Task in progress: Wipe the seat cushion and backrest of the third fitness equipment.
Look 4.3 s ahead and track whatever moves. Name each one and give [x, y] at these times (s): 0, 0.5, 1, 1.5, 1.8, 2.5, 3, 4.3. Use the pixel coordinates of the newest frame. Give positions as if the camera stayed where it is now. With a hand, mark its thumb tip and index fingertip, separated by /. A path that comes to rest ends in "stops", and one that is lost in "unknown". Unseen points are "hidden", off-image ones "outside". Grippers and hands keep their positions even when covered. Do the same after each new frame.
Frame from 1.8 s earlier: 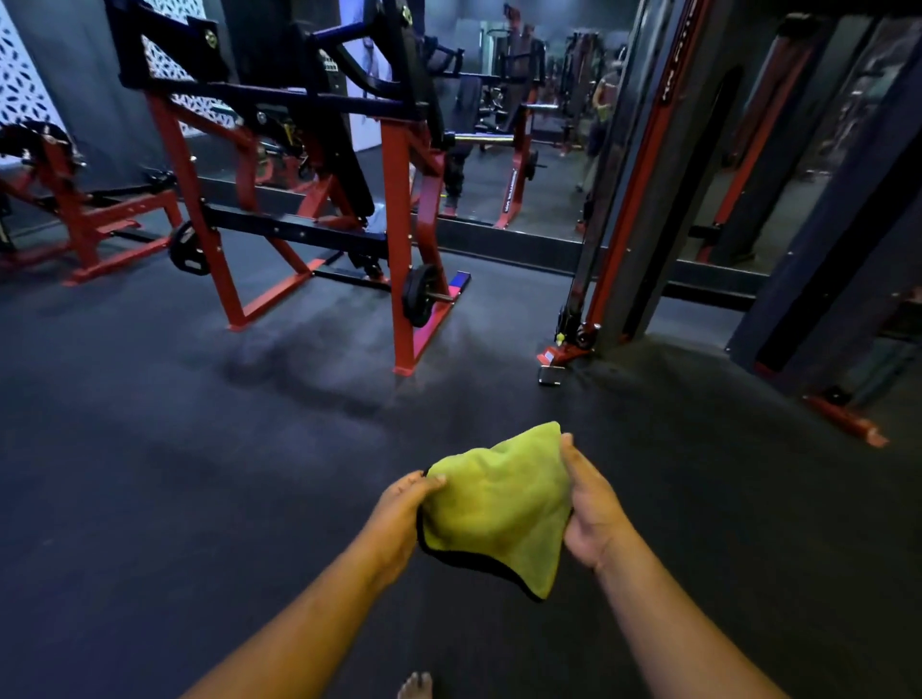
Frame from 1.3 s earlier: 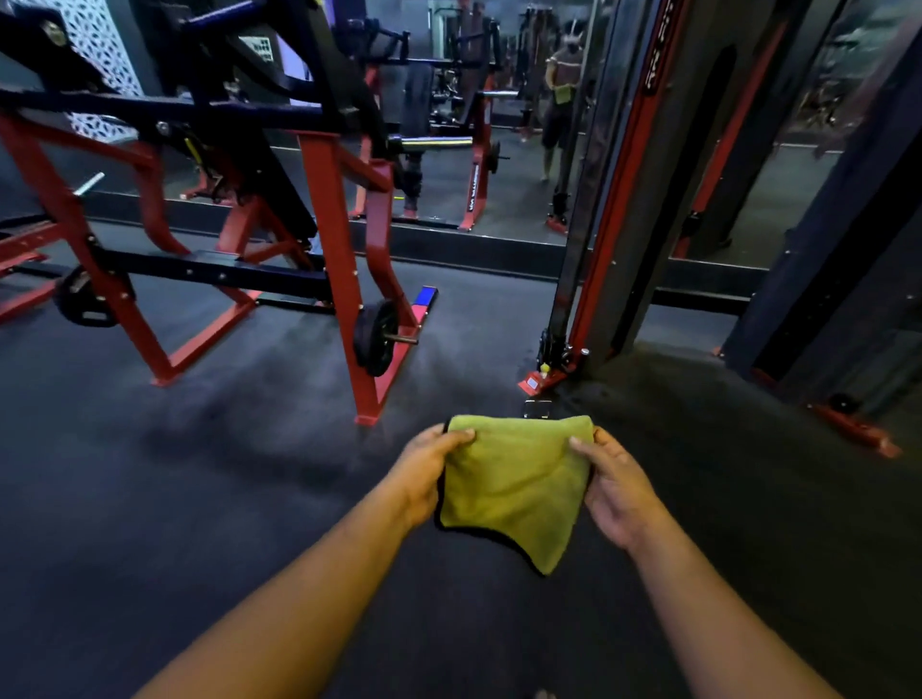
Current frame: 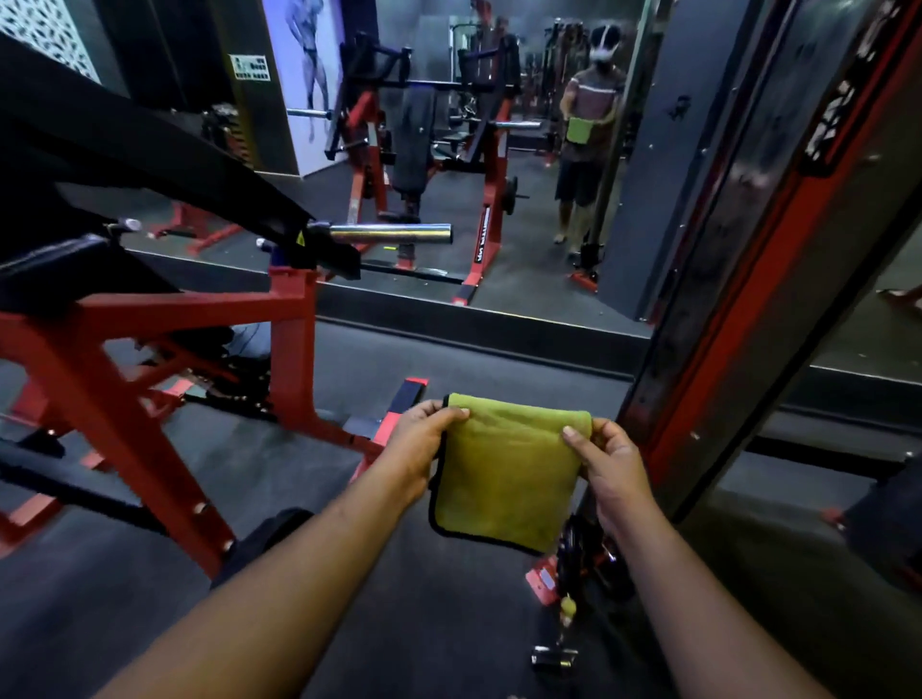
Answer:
green microfiber cloth: [507, 471] [517, 317] [499, 280] [480, 255] [461, 234] [362, 204] [303, 224] [233, 333]
left hand: [469, 415]/[464, 417] [491, 305]/[478, 288] [475, 283]/[467, 278] [471, 264]/[466, 266] [450, 237]/[446, 236] [355, 200]/[348, 204] [298, 223]/[294, 224] [265, 322]/[265, 336]
right hand: [562, 433]/[569, 428] [550, 299]/[554, 294] [513, 258]/[519, 253] [486, 240]/[474, 231] [470, 225]/[459, 213] [371, 202]/[367, 208] [294, 215]/[298, 230] [247, 330]/[233, 342]

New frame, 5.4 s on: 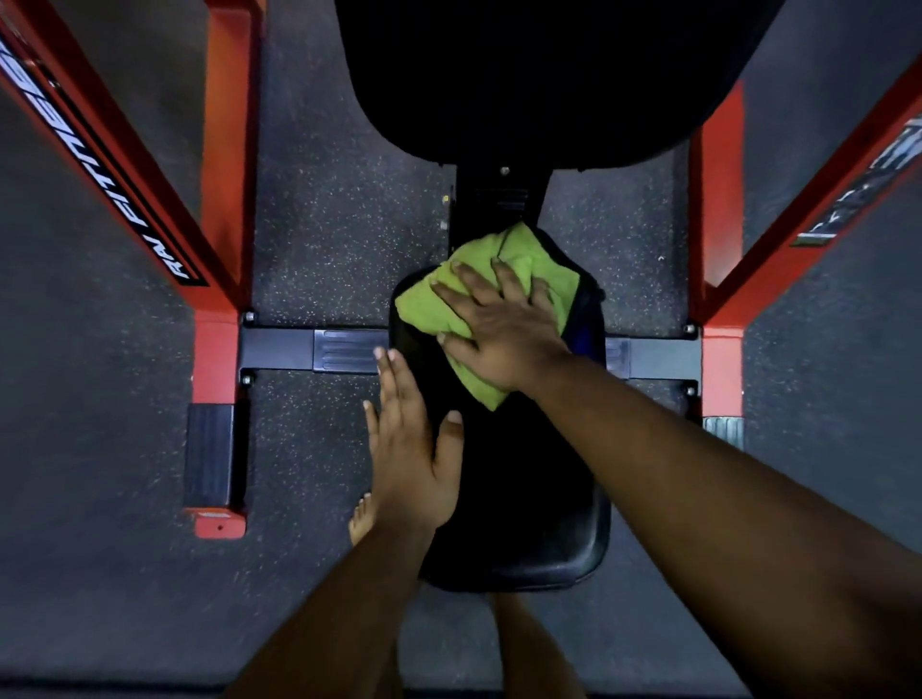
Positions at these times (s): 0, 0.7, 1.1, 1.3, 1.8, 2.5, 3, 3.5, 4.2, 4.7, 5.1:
green microfiber cloth: [490, 307] [437, 427] [550, 426] [498, 504] [562, 449] [557, 433] [559, 486] [446, 369] [708, 572] hidden hidden
left hand: [450, 412]/[394, 355] [310, 443]/[286, 385] [386, 427]/[371, 382] [373, 443]/[360, 397] [471, 422]/[444, 362] [468, 427]/[441, 362] [443, 423]/[414, 355] [326, 451]/[296, 399] [582, 503]/[563, 420] unknown
right hand: [441, 339]/[439, 284] [388, 509]/[388, 451] [459, 454]/[484, 386] [432, 608]/[432, 517] [526, 463]/[553, 399] [524, 442]/[548, 387] [491, 516]/[512, 446] [392, 436]/[383, 380] [632, 615]/[718, 429] unknown

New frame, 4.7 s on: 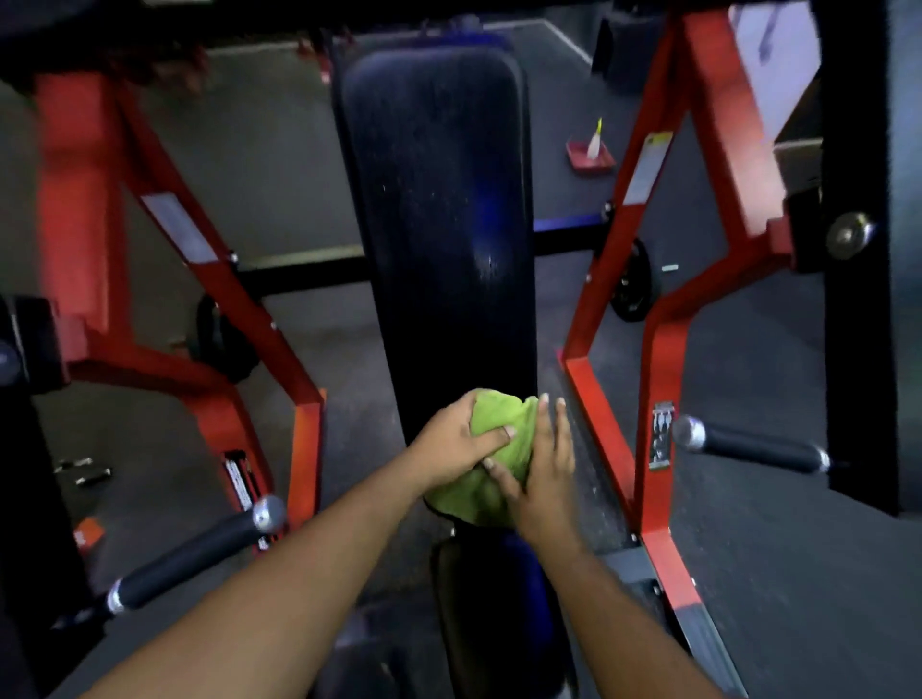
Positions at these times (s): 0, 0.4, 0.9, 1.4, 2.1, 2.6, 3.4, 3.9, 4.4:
green microfiber cloth: [493, 454] [460, 171] [482, 122] [474, 102] [403, 146] [401, 178] [492, 195] [474, 180] [430, 73]
left hand: [510, 430]/[500, 406] [441, 132]/[433, 86] [412, 156]/[397, 85] [413, 162]/[388, 75] [342, 148]/[296, 106] [346, 133]/[304, 86] [420, 209]/[387, 134] [421, 215]/[388, 134] [416, 206]/[386, 144]
right hand: [484, 454]/[543, 397] [425, 195]/[466, 129] [461, 103]/[487, 64] [444, 58]/[488, 29] [353, 172]/[359, 105] [361, 212]/[347, 139] [483, 198]/[511, 158] [434, 196]/[489, 148] [398, 91]/[419, 45]

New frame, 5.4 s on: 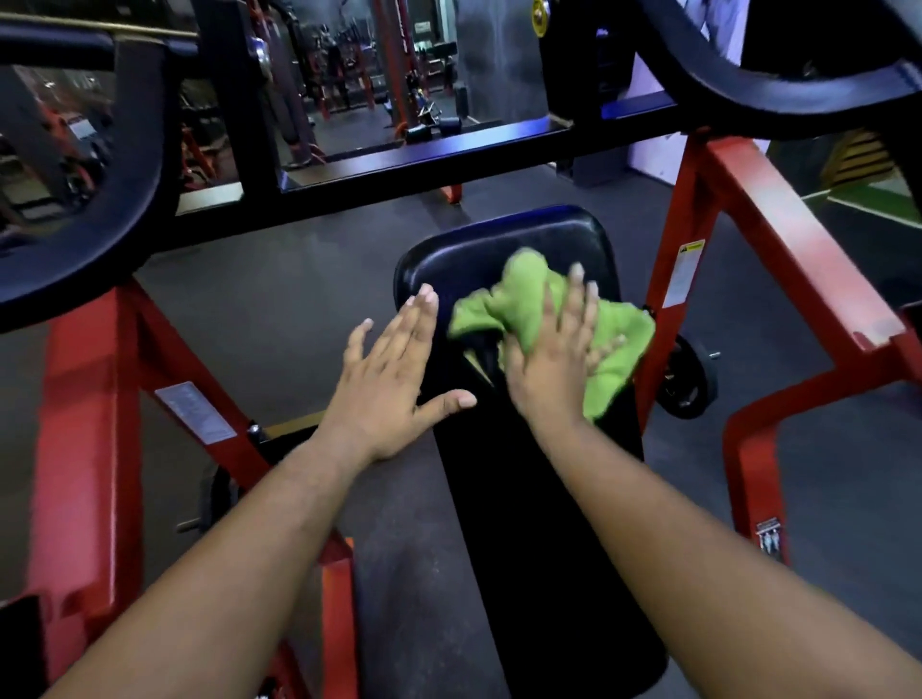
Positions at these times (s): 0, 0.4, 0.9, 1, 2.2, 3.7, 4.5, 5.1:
green microfiber cloth: [547, 329] [504, 482] [575, 390] [596, 454] [570, 584] [610, 568] [627, 670] [584, 667]
left hand: [472, 393]/[426, 292] [458, 450]/[419, 357] [510, 458]/[478, 367] [512, 473]/[487, 385] [500, 537]/[509, 447] [552, 542]/[593, 466] [553, 543]/[594, 467] [556, 536]/[594, 465]
right hand: [506, 339]/[545, 276] [466, 524]/[452, 475] [568, 428]/[557, 360] [603, 492]/[591, 423] [531, 586]/[575, 551] [574, 555]/[623, 533] [616, 662]/[646, 685] [549, 647]/[609, 648]

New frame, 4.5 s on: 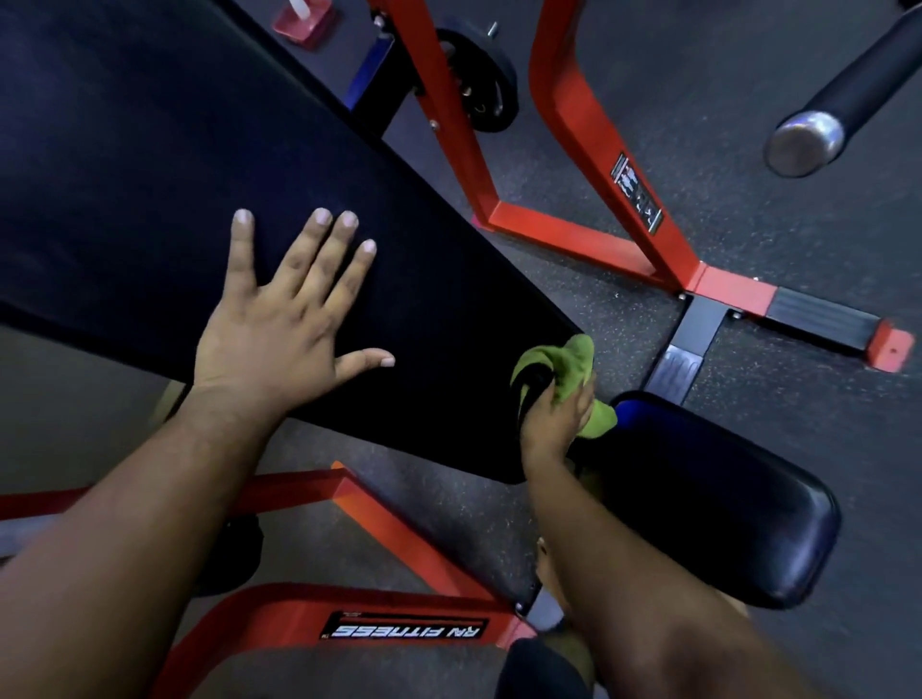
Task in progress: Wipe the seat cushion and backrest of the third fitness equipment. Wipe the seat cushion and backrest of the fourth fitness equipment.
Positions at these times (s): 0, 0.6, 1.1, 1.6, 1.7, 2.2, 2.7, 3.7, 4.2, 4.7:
green microfiber cloth: [563, 382] [518, 417] [527, 323] [256, 73] [248, 96] outside outside [205, 285] [538, 406] outside
left hand: [388, 354]/[365, 239] [388, 344]/[364, 235] [387, 340]/[358, 231] [184, 306]/[32, 186] [163, 317]/[6, 205] [128, 342]/outside [149, 342]/[11, 288] [237, 419]/[69, 394] [494, 512]/[373, 465] outside
right hand: [550, 385]/[584, 378] [481, 428]/[528, 386] [498, 341]/[541, 291] [183, 131]/outside [185, 161]/[186, 26] outside outside [274, 356]/[127, 322] [562, 466]/[488, 406] outside

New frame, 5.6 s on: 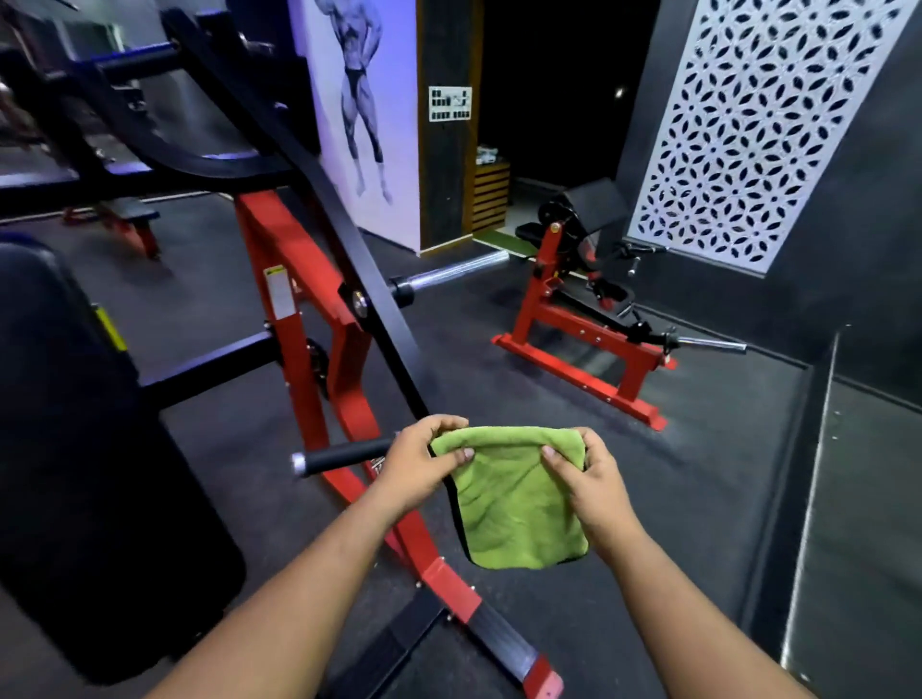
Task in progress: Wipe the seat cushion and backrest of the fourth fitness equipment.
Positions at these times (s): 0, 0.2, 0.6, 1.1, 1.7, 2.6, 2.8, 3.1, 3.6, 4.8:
green microfiber cloth: [516, 493] [557, 442] [602, 388] [627, 399] [614, 303] [564, 240] [542, 227] [516, 210] [518, 179] [569, 192]
left hand: [470, 458]/[466, 430] [523, 416]/[508, 403] [574, 354]/[579, 355] [606, 387]/[602, 394] [594, 299]/[596, 316] [552, 230]/[552, 228] [538, 210]/[539, 210] [509, 198]/[507, 197] [508, 178]/[505, 174] [563, 185]/[564, 190]
right hand: [541, 449]/[553, 448] [580, 392]/[588, 395] [643, 373]/[650, 376] [651, 367]/[653, 370] [631, 288]/[630, 285] [583, 230]/[579, 239] [558, 228]/[555, 239] [532, 211]/[533, 209] [536, 173]/[537, 173] [563, 189]/[578, 189]

